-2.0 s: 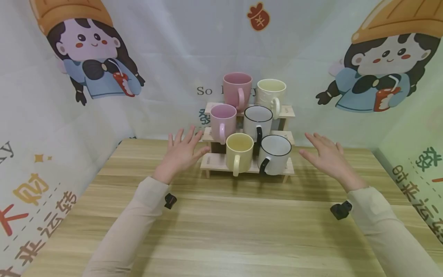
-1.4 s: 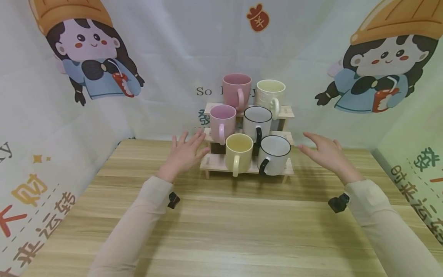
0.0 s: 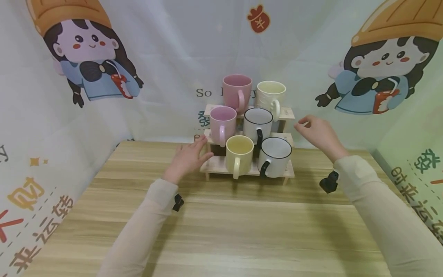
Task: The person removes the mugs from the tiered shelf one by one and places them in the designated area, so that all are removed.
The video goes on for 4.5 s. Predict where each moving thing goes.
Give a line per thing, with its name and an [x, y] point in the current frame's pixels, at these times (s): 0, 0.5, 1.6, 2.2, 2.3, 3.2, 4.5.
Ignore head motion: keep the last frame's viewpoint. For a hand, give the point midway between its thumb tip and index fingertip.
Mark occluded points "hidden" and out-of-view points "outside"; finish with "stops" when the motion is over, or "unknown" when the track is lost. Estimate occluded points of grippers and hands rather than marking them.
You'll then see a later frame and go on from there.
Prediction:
cream textured mug: [271, 97] [271, 97] [271, 97] [271, 97] [270, 96] [271, 96] [292, 99]
right hand: [286, 125] [283, 121] [277, 109] [267, 110] [267, 111] [269, 110] [291, 111]

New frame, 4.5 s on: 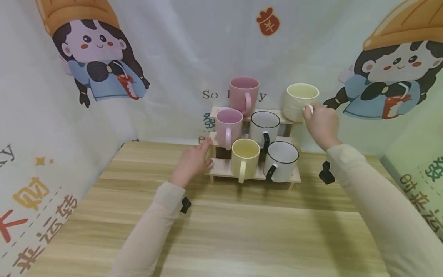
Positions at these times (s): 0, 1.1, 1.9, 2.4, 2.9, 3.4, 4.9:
cream textured mug: [300, 102] [321, 112] [319, 131] [312, 141] [308, 147] stops
right hand: [299, 115] [316, 126] [313, 140] [307, 148] [303, 153] [301, 154] [299, 158]

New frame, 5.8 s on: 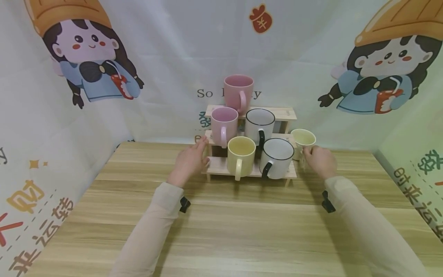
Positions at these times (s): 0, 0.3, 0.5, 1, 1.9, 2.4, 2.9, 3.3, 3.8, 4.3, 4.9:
right hand: [297, 152] [296, 151] [295, 148] [294, 142] [287, 133] [282, 128] [277, 122] [273, 118] [268, 116] [263, 114] [257, 108]

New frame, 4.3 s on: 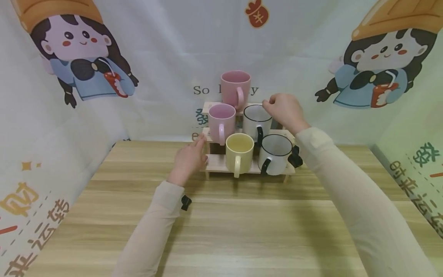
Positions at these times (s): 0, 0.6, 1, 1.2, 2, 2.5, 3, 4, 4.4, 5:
large dusty pink mug: [235, 88] [235, 88] [235, 88] [235, 88] [234, 88] [234, 88] [235, 88] [240, 83] [249, 81] [265, 82]
right hand: [260, 110] [255, 105] [247, 102] [242, 99] [233, 100] [233, 100] [233, 100] [240, 91] [247, 89] [263, 88]

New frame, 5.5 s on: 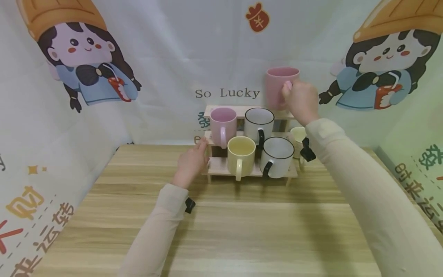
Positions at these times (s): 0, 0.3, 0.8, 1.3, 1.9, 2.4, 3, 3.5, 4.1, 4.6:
large dusty pink mug: [281, 88] [290, 88] [306, 89] [325, 94] [335, 102] [334, 117] [334, 128] [332, 137] [328, 143] [328, 142]
right hand: [279, 93] [285, 94] [298, 93] [316, 99] [327, 107] [328, 118] [330, 131] [328, 140] [325, 147] [323, 149]

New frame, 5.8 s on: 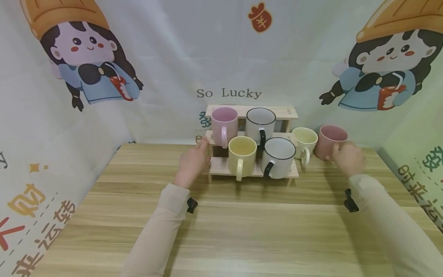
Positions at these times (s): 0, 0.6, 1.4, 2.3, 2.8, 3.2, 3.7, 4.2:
right hand: [326, 149] [319, 151] [312, 149] [304, 144] [298, 141] [290, 138] [274, 136] [262, 134]

